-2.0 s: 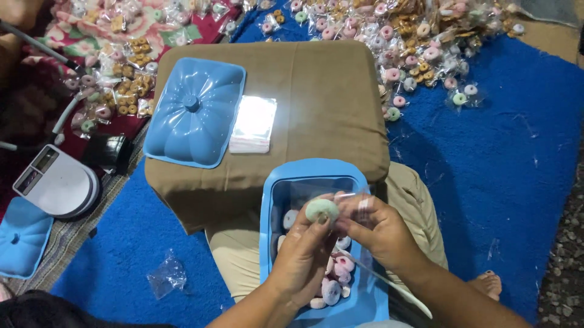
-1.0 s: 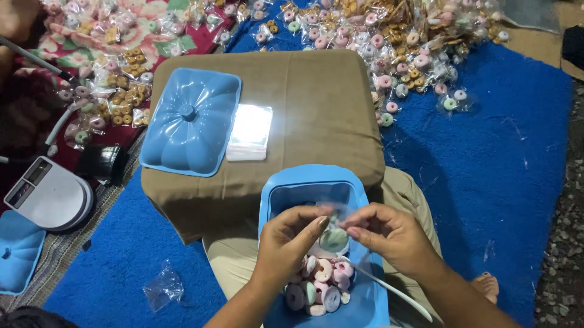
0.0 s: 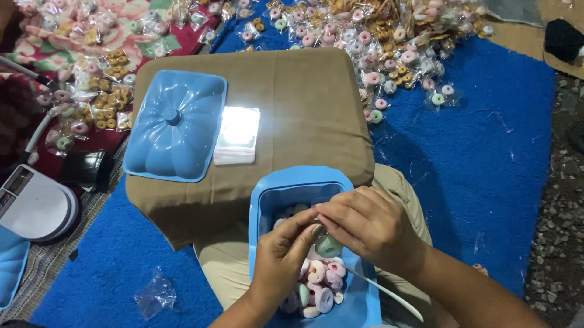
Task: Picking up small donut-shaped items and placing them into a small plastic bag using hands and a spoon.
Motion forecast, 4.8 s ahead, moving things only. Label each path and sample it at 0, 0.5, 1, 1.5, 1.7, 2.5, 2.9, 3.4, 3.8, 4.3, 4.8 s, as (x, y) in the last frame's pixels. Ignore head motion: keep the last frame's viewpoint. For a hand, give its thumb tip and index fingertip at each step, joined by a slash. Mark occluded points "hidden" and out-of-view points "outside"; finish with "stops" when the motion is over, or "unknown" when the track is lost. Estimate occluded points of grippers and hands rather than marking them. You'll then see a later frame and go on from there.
pale green mini donut: (328, 245) (331, 249) (318, 232) (328, 241) (331, 242) (345, 273) (339, 271) (348, 276) (425, 243) hidden hidden
small clear plastic bag: (328, 238) (333, 237) (317, 217) (325, 226) (329, 230) (345, 265) (338, 263) (348, 271) (425, 238) hidden hidden
small clear plastic bag: hidden hidden hidden hidden hidden hidden hidden hidden hidden (243, 133) (320, 198)
left hand: (317, 230)/(322, 209) (321, 234)/(327, 213) (293, 222)/(295, 199) (307, 228)/(307, 203) (311, 232)/(311, 207) (314, 258)/(327, 246) (320, 261)/(321, 242) (332, 268)/(330, 242) (263, 172)/(258, 154) (252, 150)/(249, 145) (310, 217)/(321, 209)
right hand: (322, 216)/(319, 206) (368, 200)/(364, 200) (431, 228)/(431, 231) (367, 220)/(361, 202) (351, 222)/(348, 212) (371, 244)/(355, 249) (381, 256)/(349, 254) (368, 263)/(356, 254) (421, 221)/(407, 221) (416, 171)/(414, 142) (353, 232)/(332, 191)

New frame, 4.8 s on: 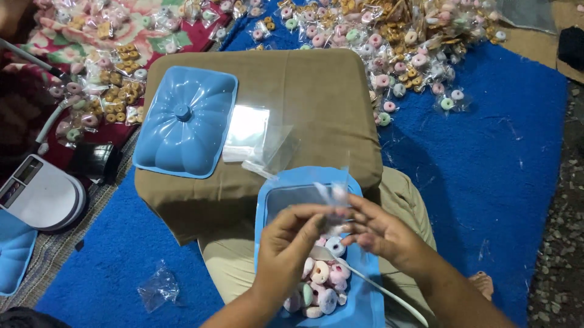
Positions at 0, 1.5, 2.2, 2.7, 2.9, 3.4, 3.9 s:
white plastic spoon: (365, 279) (365, 279) (365, 279) (365, 279) (365, 279) (353, 228) (358, 236)
small clear plastic bag: (328, 199) (233, 208) (279, 196) (273, 209) (247, 206) (246, 210) (255, 209)
small clear plastic bag: (272, 153) (301, 142) stops
left hand: (319, 216)/(330, 209) (210, 214)/(215, 205) (253, 210)/(254, 202) (267, 216)/(262, 210) (252, 217)/(246, 214) (254, 220)/(248, 215) (262, 214)/(260, 207)
right hand: (361, 233)/(340, 192) (286, 149)/(281, 142) (302, 194)/(290, 175) (375, 266)/(355, 227) outside/(385, 276) (378, 250)/(363, 234) (369, 208)/(359, 218)

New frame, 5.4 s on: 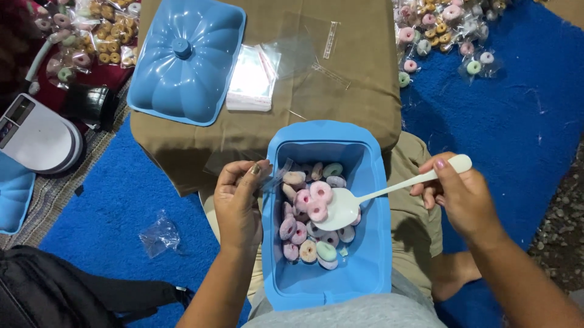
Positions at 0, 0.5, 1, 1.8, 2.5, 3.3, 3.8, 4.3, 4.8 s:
white plastic spoon: (391, 189) (388, 192) (388, 184) (407, 181) (454, 179) (464, 167) (418, 190) (377, 246) (352, 237)
small clear plastic bag: (252, 168) (251, 168) (253, 168) (273, 160) (303, 171) (288, 153) (237, 149) (235, 158) (237, 160)
pink mini donut: (320, 192) (313, 201) (311, 196) (313, 185) (334, 182) (290, 155) (239, 151) (238, 159) (239, 161)
left hand: (258, 168)/(253, 167) (257, 169)/(252, 168) (257, 169)/(252, 167) (275, 169)/(275, 169) (317, 184)/(314, 169) (272, 162)/(287, 151) (227, 160)/(238, 153) (227, 166)/(238, 158) (228, 168)/(237, 160)
right hand: (439, 159)/(421, 171) (433, 161)/(415, 174) (439, 160)/(420, 171) (482, 162)/(452, 169) (551, 170)/(505, 169) outside/(536, 166) (458, 227)/(438, 204) (418, 284)/(394, 264) (378, 264)/(364, 251)

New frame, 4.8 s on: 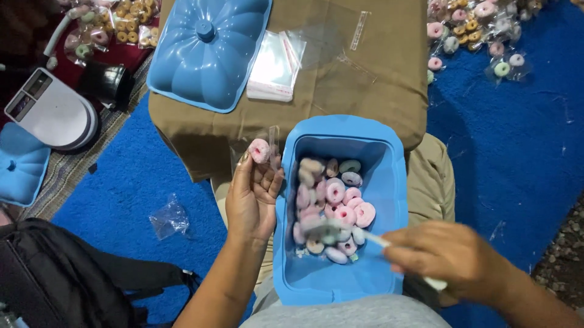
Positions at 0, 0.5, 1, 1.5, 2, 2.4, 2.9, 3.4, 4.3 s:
white plastic spoon: (374, 240) (363, 251) (391, 231) (400, 242) (391, 275) (408, 242) (401, 239) (393, 231) (378, 228)
right hand: (401, 271)/(387, 255) (386, 272)/(374, 263) (427, 259)/(409, 246) (426, 287)/(416, 268) (409, 313)/(402, 297) (432, 301)/(429, 277) (431, 244)/(418, 245) (424, 226)/(409, 234) (409, 218)/(399, 225)

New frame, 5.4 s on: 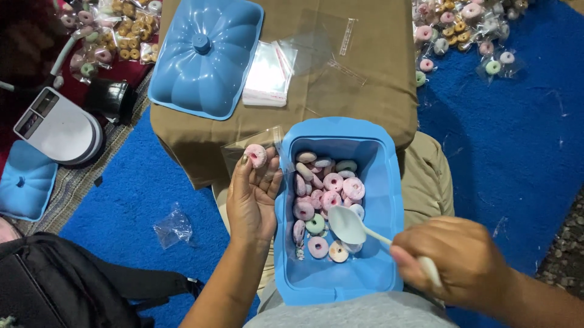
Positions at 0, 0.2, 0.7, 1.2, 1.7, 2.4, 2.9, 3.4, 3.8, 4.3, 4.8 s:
white plastic spoon: (380, 238) (364, 241) (375, 226) (434, 191) (467, 178) (477, 180) (484, 169) (493, 180) (491, 186) (482, 205) (379, 240)
small clear plastic bag: (254, 153) (254, 152) (255, 153) (280, 157) (320, 174) (328, 171) (328, 166) (331, 171) (330, 176) (323, 179) (322, 160)
pink mini donut: (255, 156) (255, 156) (256, 155) (269, 158) (318, 179) (323, 181) (325, 174) hidden hidden hidden hidden
pink mini donut: (318, 247) (318, 247) (317, 255) (338, 200) (348, 179) (332, 168) (329, 165) (332, 170) (330, 177) (323, 178) (321, 165)
left hand: (248, 160)/(253, 154) (248, 160)/(254, 153) (248, 161)/(254, 154) (261, 163)/(269, 152) (313, 179)/(319, 165) (314, 173)/(325, 171) (320, 178)/(324, 163) (323, 180)/(326, 163) (325, 180)/(329, 164) (328, 183)/(334, 164) (310, 168)/(328, 165)
right hand: (393, 257)/(394, 252) (375, 255)/(377, 256) (401, 201)/(391, 215) (497, 172)/(472, 183) (553, 157)/(515, 170) (578, 210)/(522, 183) outside/(555, 171) outside/(556, 186) outside/(566, 195) outside/(543, 208) (468, 277)/(409, 239)

